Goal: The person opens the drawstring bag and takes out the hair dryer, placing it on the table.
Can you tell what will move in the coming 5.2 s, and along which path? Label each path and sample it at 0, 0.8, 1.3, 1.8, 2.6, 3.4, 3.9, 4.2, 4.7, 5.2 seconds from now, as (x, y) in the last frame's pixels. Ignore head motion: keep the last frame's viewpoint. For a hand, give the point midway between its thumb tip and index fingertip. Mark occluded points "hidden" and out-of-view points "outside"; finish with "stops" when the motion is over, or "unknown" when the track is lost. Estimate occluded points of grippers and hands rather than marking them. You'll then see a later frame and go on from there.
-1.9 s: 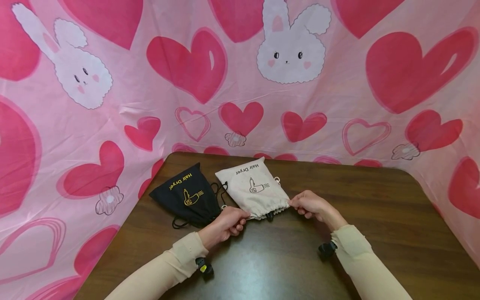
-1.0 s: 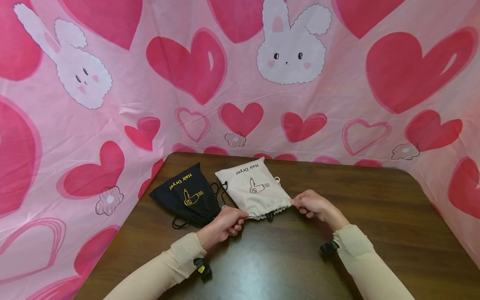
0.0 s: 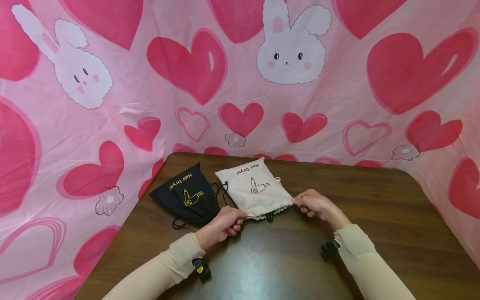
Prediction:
left hand: (246, 220) (247, 220) (246, 220) (246, 219) (244, 220) (249, 224) (252, 229) (253, 226) (257, 222) (257, 220)

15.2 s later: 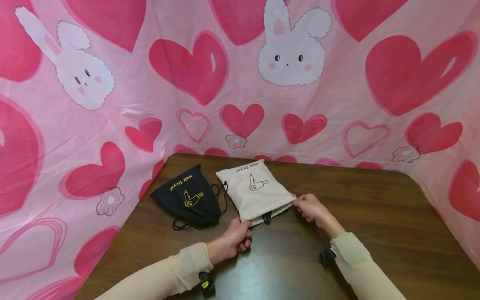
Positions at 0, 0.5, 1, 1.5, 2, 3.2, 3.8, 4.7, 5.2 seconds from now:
dark hair dryer: (266, 217) (266, 217) (266, 217) (266, 217) (271, 220) (285, 219) stops
left hand: (250, 225) (248, 220) (243, 222) (241, 225) (247, 226) (265, 230) (268, 230) (235, 168) (233, 176)
right hand: (296, 208) (295, 206) (297, 204) (293, 205) (295, 204) (300, 196) (301, 194) (295, 218) (290, 223)

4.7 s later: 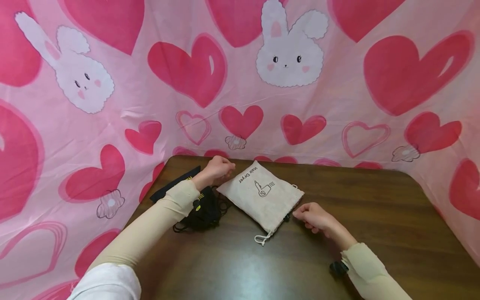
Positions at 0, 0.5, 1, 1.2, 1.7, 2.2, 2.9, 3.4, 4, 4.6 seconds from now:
left hand: (234, 170) (232, 177) (233, 178) (231, 178) stops
right hand: (295, 218) (290, 224) (290, 222) (290, 221) (291, 222) (294, 223) (297, 224) (299, 226) (301, 228) (305, 227)

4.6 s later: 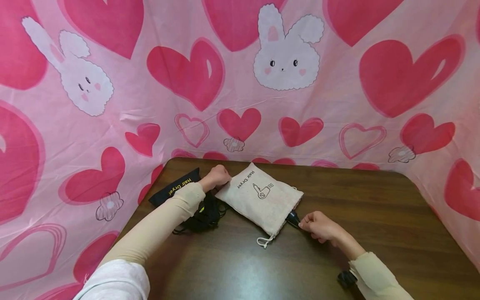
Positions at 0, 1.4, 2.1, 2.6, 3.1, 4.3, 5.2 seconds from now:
right hand: (302, 231) (294, 219) (293, 217) (293, 217) (292, 217) (291, 214) (292, 210)

